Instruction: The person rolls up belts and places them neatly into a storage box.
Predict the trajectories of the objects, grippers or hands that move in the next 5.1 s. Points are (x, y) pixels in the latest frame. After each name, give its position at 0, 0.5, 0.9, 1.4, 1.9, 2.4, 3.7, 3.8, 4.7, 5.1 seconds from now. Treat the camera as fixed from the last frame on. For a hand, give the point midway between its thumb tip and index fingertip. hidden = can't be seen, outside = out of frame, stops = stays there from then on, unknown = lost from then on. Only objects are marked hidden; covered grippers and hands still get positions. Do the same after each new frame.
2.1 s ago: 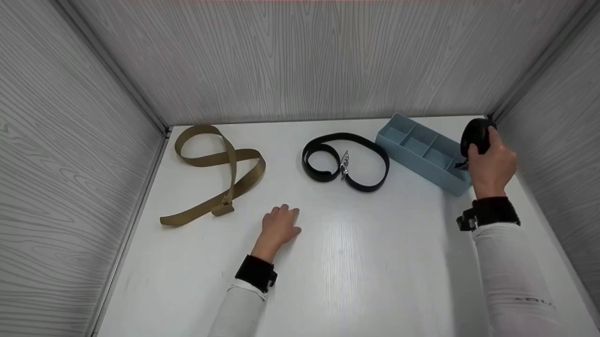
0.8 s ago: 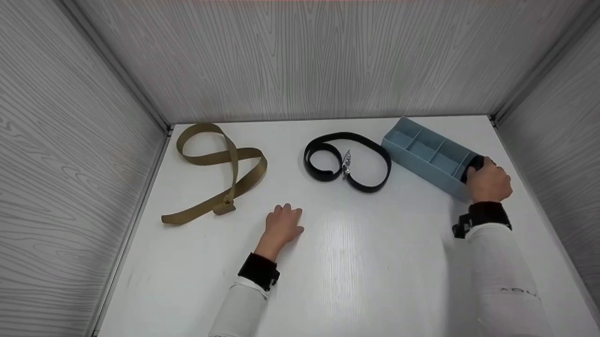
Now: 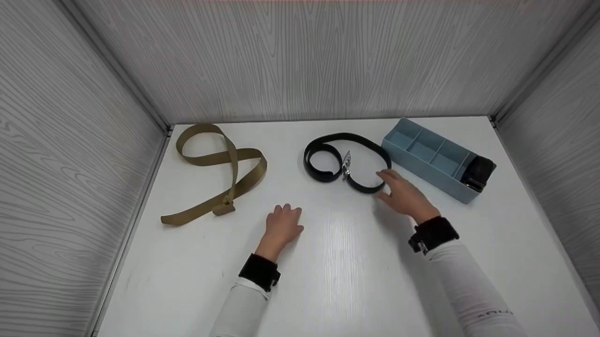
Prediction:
black belt with silver buckle: (347, 162) (350, 169) (353, 176) (353, 176) (355, 183) (351, 195) (352, 196) stops
left hand: (296, 215) (296, 214) (309, 192) (319, 181) (299, 195) (277, 203) (309, 219) (311, 220) (321, 219) (327, 223)
right hand: (376, 177) (372, 202) (378, 213) (379, 213) (396, 213) (413, 213) (380, 212) (373, 210) (340, 225) (340, 224)

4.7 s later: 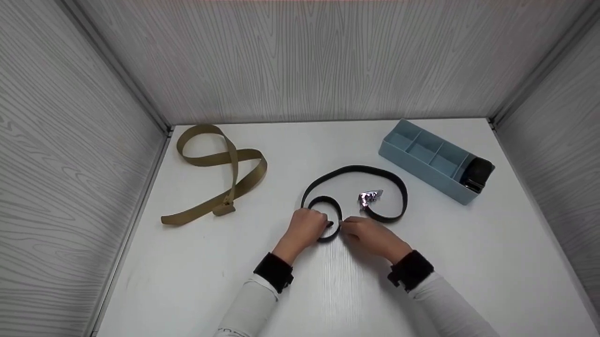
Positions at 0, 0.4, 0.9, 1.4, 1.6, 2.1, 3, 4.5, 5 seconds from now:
left hand: (320, 219) (327, 224) (326, 228) (321, 237) (320, 240) (320, 238) (321, 237) (304, 225) (309, 225)
right hand: (340, 226) (340, 225) (337, 223) (334, 229) (336, 225) (337, 226) (332, 227) (414, 224) (344, 220)

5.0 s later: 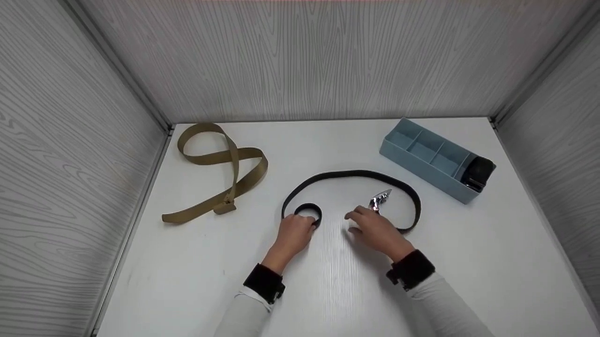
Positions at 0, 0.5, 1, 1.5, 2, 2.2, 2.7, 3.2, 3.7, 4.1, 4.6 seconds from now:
left hand: (309, 223) (310, 223) (308, 216) (280, 210) (292, 211) (290, 211) (295, 213) (296, 214) (300, 215) stops
right hand: (345, 219) (316, 219) (314, 218) (314, 221) (313, 223) (312, 221) (311, 215) (311, 212) (316, 216) (315, 212) (322, 217)

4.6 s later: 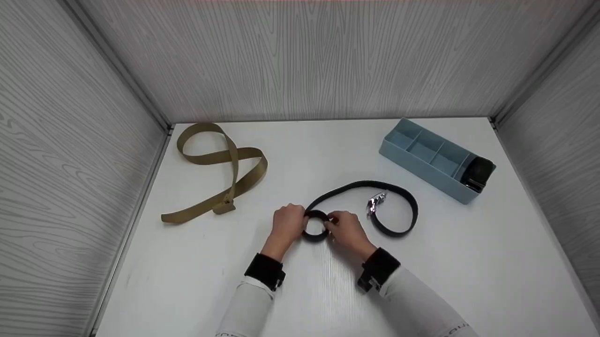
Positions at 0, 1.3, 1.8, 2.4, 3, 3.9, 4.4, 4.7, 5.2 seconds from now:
right hand: (321, 217) (318, 211) (320, 213) (323, 213) (326, 216) (364, 200) (398, 213) (402, 210) (330, 210)

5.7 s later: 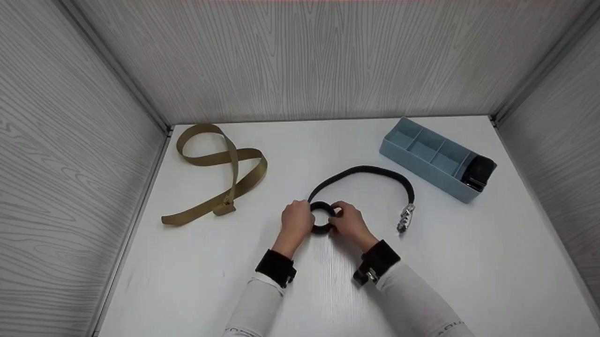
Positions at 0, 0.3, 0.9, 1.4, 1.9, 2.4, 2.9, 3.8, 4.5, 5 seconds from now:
black belt with silver buckle: (354, 198) (353, 201) (353, 201) (352, 207) (354, 207) (354, 207) (353, 209) (355, 211) stops
left hand: (304, 209) (306, 206) (305, 209) (305, 211) (311, 211) (310, 212) (313, 212) (315, 212) stops
right hand: (326, 209) (325, 209) (326, 211) (323, 211) (331, 215) (333, 218) (331, 213) (337, 214) stops

